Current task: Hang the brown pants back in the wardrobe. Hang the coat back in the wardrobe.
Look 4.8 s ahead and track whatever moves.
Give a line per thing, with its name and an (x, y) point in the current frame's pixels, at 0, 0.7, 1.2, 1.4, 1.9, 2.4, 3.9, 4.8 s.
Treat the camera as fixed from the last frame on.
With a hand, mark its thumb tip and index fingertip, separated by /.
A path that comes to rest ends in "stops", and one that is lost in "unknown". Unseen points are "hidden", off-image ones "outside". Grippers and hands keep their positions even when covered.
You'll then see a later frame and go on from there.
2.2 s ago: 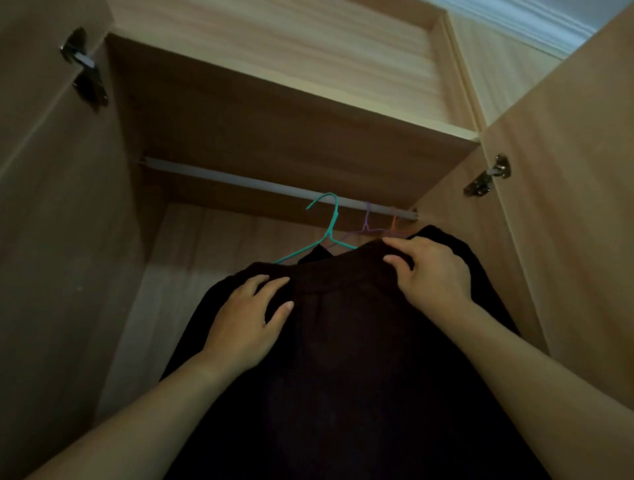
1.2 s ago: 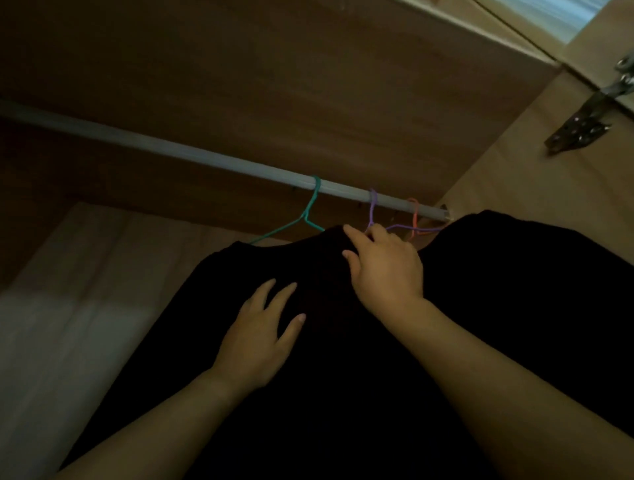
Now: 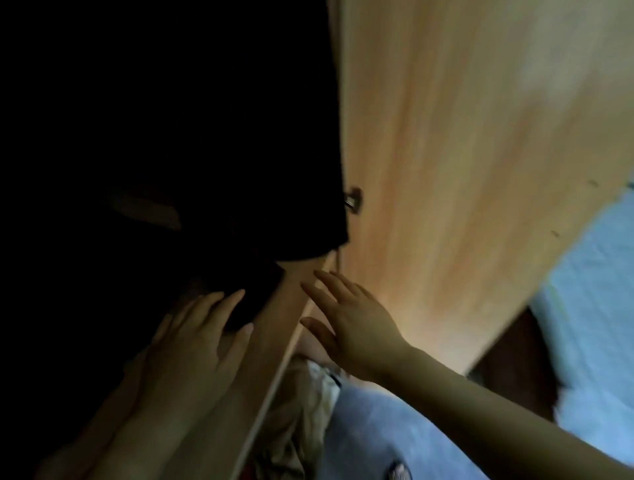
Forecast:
left hand: (248, 326)/(241, 298) outside outside outside unknown
right hand: (305, 315)/(307, 283) outside outside outside unknown

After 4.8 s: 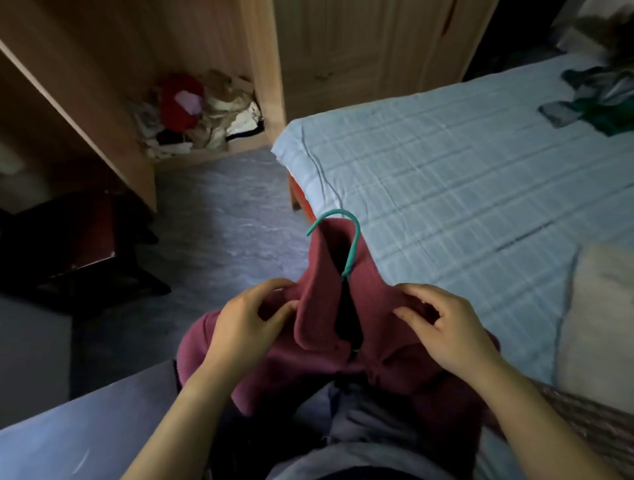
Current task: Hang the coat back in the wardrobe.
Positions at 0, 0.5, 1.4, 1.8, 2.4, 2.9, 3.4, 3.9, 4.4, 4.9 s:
maroon coat on a teal hanger: (347, 361) (293, 209) (164, 4) outside outside outside outside outside outside hidden
left hand: (297, 305)/(297, 287) (222, 123)/(222, 120) outside outside outside outside outside outside outside outside
right hand: (393, 313)/(390, 289) (290, 121)/(287, 110) outside outside outside outside outside outside outside outside

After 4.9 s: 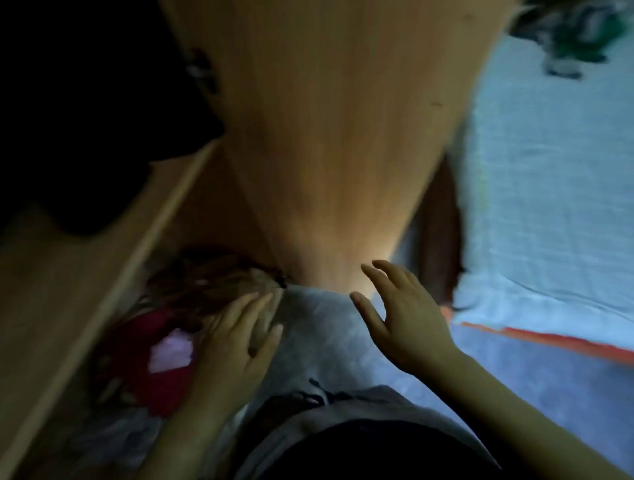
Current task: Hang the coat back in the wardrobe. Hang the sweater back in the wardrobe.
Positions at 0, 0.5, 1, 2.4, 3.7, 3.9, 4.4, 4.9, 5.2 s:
left hand: (280, 325)/(272, 299) outside outside outside outside outside outside outside outside
right hand: (353, 293)/(361, 274) outside outside outside outside outside outside outside outside

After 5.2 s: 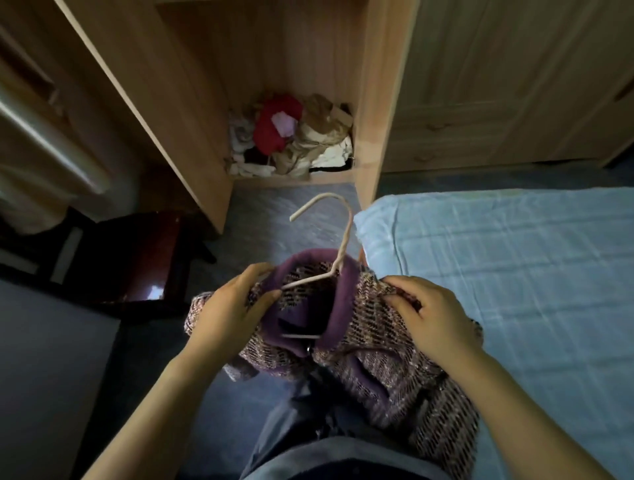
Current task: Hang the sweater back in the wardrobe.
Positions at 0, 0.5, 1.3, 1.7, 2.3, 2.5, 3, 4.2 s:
purple-trimmed tweed sweater on a pale hanger: (347, 351) (300, 114) outside outside outside outside outside outside
left hand: (277, 290)/(277, 268) (255, 80)/(258, 62) outside outside outside outside outside outside
right hand: (384, 297)/(379, 279) (327, 89)/(325, 80) outside outside outside outside outside outside

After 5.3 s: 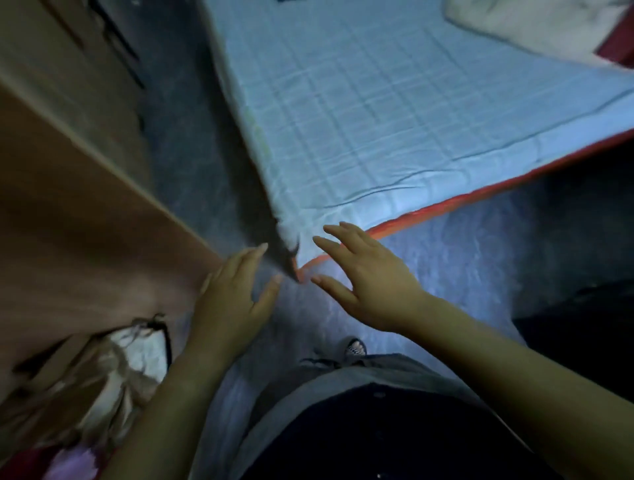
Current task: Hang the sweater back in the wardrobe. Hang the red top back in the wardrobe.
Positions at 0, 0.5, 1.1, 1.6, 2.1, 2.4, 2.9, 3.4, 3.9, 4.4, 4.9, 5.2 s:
red top with black dashes on an orange hanger: (619, 42) (619, 42) (619, 42) (619, 42) (619, 42) (619, 42) (619, 42) outside outside outside outside outside
left hand: (278, 277)/(264, 249) (516, 142)/(499, 133) outside outside outside outside outside outside outside outside outside outside
right hand: (315, 276)/(320, 244) (537, 166)/(527, 163) outside outside outside outside outside outside outside outside outside outside

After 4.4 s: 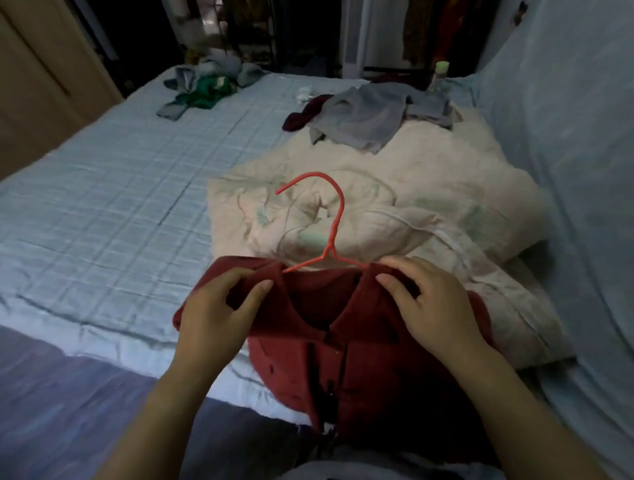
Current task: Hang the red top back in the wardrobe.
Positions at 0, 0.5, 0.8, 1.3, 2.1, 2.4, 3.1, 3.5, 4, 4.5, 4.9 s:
red top with black dashes on an orange hanger: (352, 366) outside outside outside outside outside outside hidden hidden hidden hidden
left hand: (272, 283)/(268, 287) outside outside outside outside outside unknown
right hand: (381, 274)/(375, 264) outside outside outside outside outside unknown

